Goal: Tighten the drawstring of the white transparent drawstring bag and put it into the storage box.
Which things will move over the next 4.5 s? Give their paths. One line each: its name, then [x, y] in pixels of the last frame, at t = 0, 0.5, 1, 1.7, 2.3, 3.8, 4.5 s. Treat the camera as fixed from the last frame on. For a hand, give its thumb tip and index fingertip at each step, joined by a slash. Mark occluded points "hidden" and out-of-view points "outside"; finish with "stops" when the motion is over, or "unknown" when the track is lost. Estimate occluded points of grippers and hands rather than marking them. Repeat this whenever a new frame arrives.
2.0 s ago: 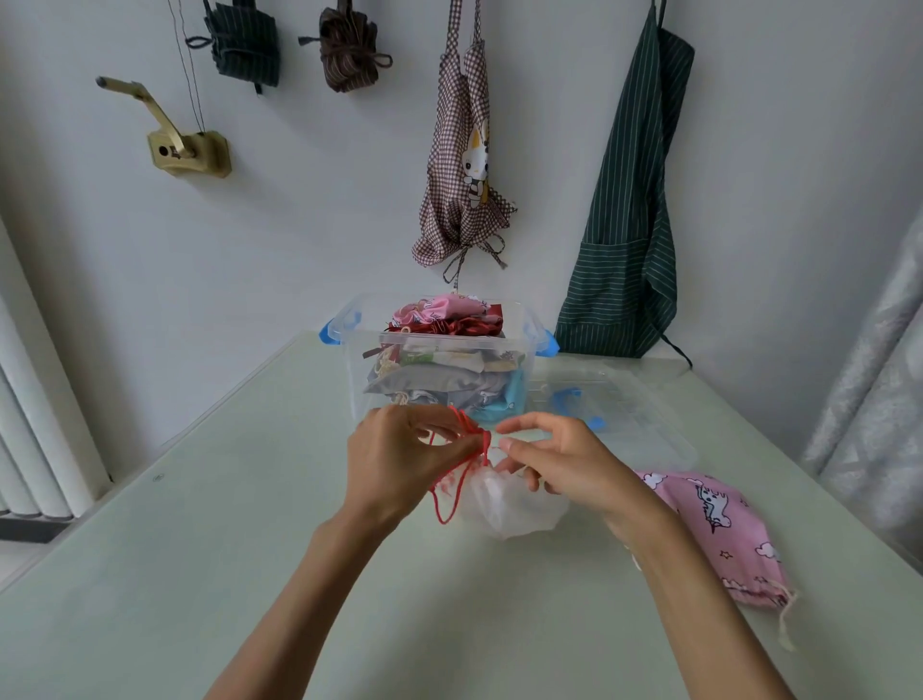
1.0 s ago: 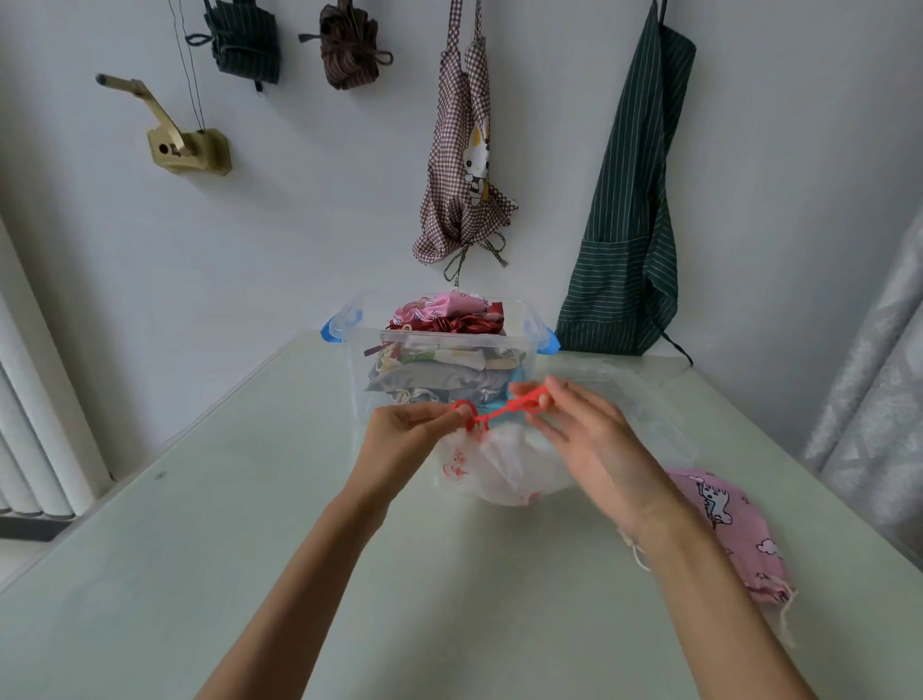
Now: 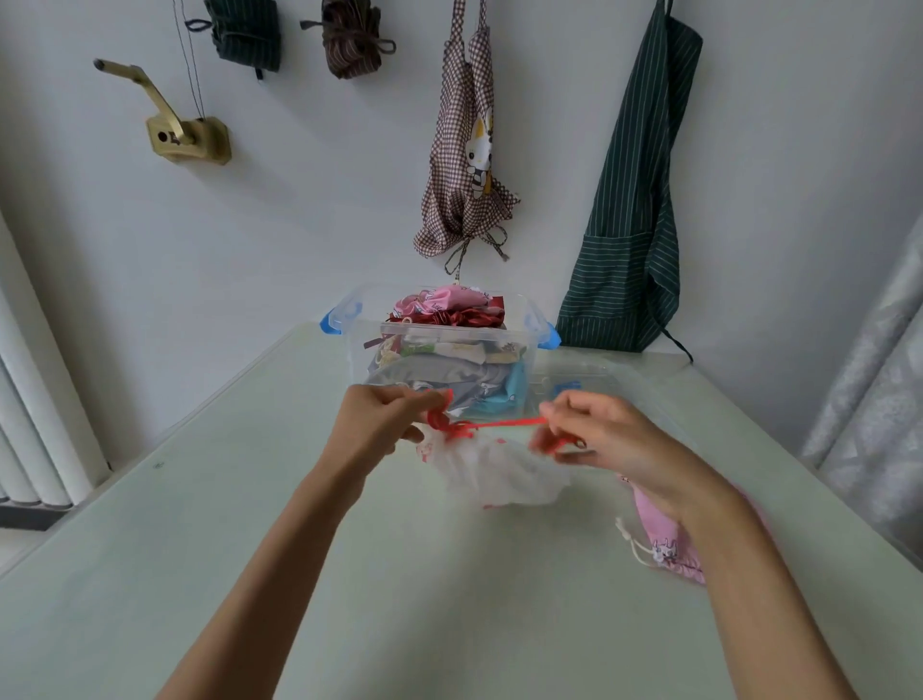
white translucent drawstring bag with red cord: [495, 469] [502, 476] [528, 523] [533, 525] [519, 548] [510, 487] [521, 504]
left hand: [444, 387]/[449, 405] [482, 391]/[487, 411] [536, 446]/[541, 472] [526, 463]/[527, 491] [525, 481]/[529, 500] [498, 440]/[505, 450] [499, 456]/[496, 439]
right hand: [535, 405]/[547, 437] [518, 411]/[567, 453] [529, 411]/[562, 458] [530, 458]/[534, 473] [539, 547]/[538, 544] [533, 444]/[537, 445] [499, 456]/[491, 457]

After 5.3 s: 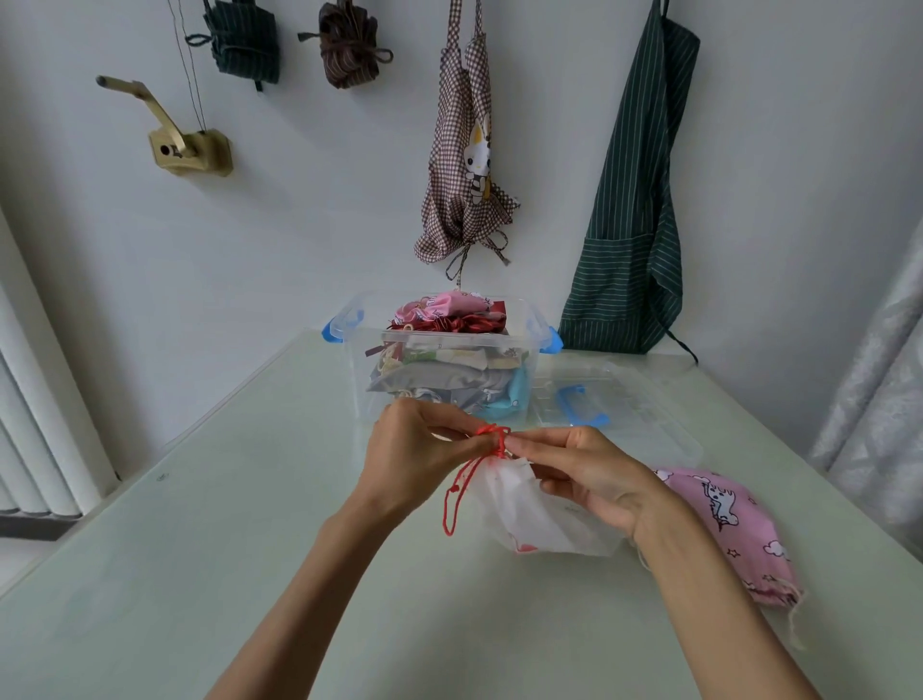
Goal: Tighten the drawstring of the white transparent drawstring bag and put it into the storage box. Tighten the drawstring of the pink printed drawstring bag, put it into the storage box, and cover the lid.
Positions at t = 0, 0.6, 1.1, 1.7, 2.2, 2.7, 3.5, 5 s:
white translucent drawstring bag with red cord: [534, 514] [527, 516] [530, 528] [493, 394] [449, 307] [442, 332] [438, 317] [438, 317]
pink printed drawstring bag: [733, 530] [733, 530] [733, 530] [733, 530] [733, 530] [731, 531] [729, 533] [469, 508]
left hand: [502, 441]/[500, 428] [463, 422]/[464, 418] [469, 435]/[464, 431] [454, 400]/[458, 348] [420, 331]/[424, 279] [420, 349]/[432, 332] [679, 510]/[627, 522] [323, 538]/[320, 541]
right hand: [497, 445]/[489, 445] [542, 452]/[533, 451] [515, 460]/[510, 454] [551, 419]/[535, 378] [485, 305]/[473, 272] [462, 341]/[446, 324] [726, 550]/[764, 549] [615, 543]/[649, 583]

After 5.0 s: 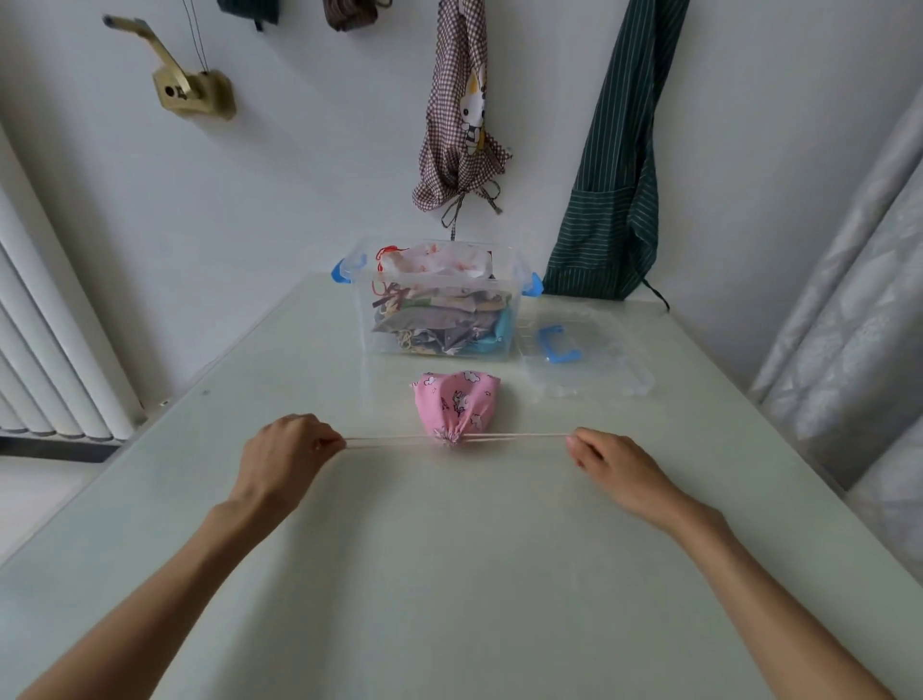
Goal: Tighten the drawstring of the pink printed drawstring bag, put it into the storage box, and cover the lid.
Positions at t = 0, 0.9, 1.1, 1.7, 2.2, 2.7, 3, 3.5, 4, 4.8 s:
pink printed drawstring bag: [456, 404] [456, 410] [457, 401] [451, 382] [472, 403] [480, 400] [467, 394] [455, 384] [461, 386] [462, 389]
left hand: [343, 434]/[341, 438] [435, 441]/[427, 461] [422, 392]/[436, 413] [450, 324]/[467, 332] [487, 378]/[493, 395] [494, 363]/[490, 396] [476, 346]/[482, 368] [467, 357]/[471, 349] [463, 335]/[464, 325] [466, 333]/[474, 333]
right hand: [568, 440]/[590, 466] [471, 443]/[471, 450] [464, 433]/[463, 439] [465, 401]/[464, 409] [500, 345]/[529, 376] [500, 370]/[473, 352] [500, 349]/[501, 356] [468, 365]/[457, 348] [478, 330]/[467, 339] [488, 326]/[496, 362]

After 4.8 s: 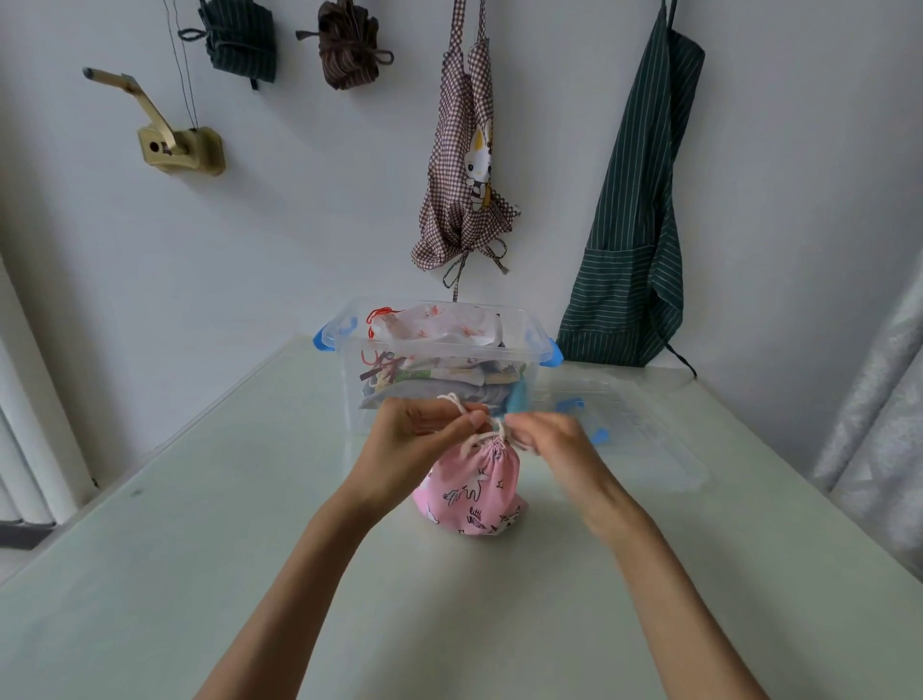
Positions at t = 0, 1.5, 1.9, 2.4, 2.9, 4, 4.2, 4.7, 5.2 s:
pink printed drawstring bag: [470, 489] [475, 524] [480, 535] [478, 517] [478, 503] [477, 497] [478, 499] [480, 517] [474, 516]
left hand: [478, 420]/[487, 419] [508, 457]/[529, 496] [533, 476]/[542, 527] [491, 449]/[505, 462] [492, 477]/[496, 461] [492, 426]/[490, 411] [492, 429]/[497, 414] [455, 453]/[418, 482] [467, 509]/[450, 484]
right hand: [506, 410]/[520, 463] [529, 410]/[558, 458] [530, 502]/[494, 430] [541, 469]/[537, 476] [508, 449]/[494, 439] [497, 431]/[478, 425] [499, 431]/[495, 432] [520, 465]/[510, 465] [482, 513]/[498, 515]

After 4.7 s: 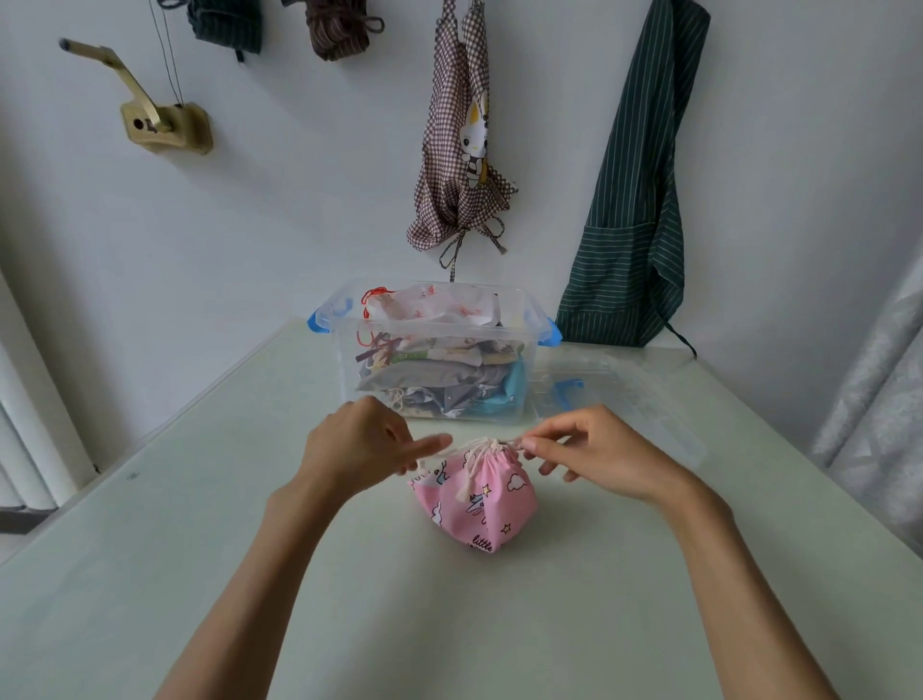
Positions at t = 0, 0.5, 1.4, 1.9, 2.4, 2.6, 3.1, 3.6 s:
pink printed drawstring bag: [477, 497] [472, 496] [514, 292] [519, 303] stops
clear plastic lid with blue handle: [609, 400] [609, 400] [609, 400] [609, 400] [609, 400] [632, 398] [669, 203] [437, 335]
left hand: [452, 434]/[415, 462] [465, 489]/[448, 465] [502, 311]/[506, 312] [522, 279]/[513, 268] [564, 431]/[549, 441] [591, 396]/[594, 426] [564, 184]/[508, 226] [337, 261]/[323, 288]
right hand: [518, 444]/[508, 445] [480, 493]/[496, 495] [519, 294]/[503, 311] [575, 316]/[554, 309] [619, 468]/[595, 438] [651, 470]/[649, 448] [814, 34]/[820, 3] [525, 293]/[535, 294]

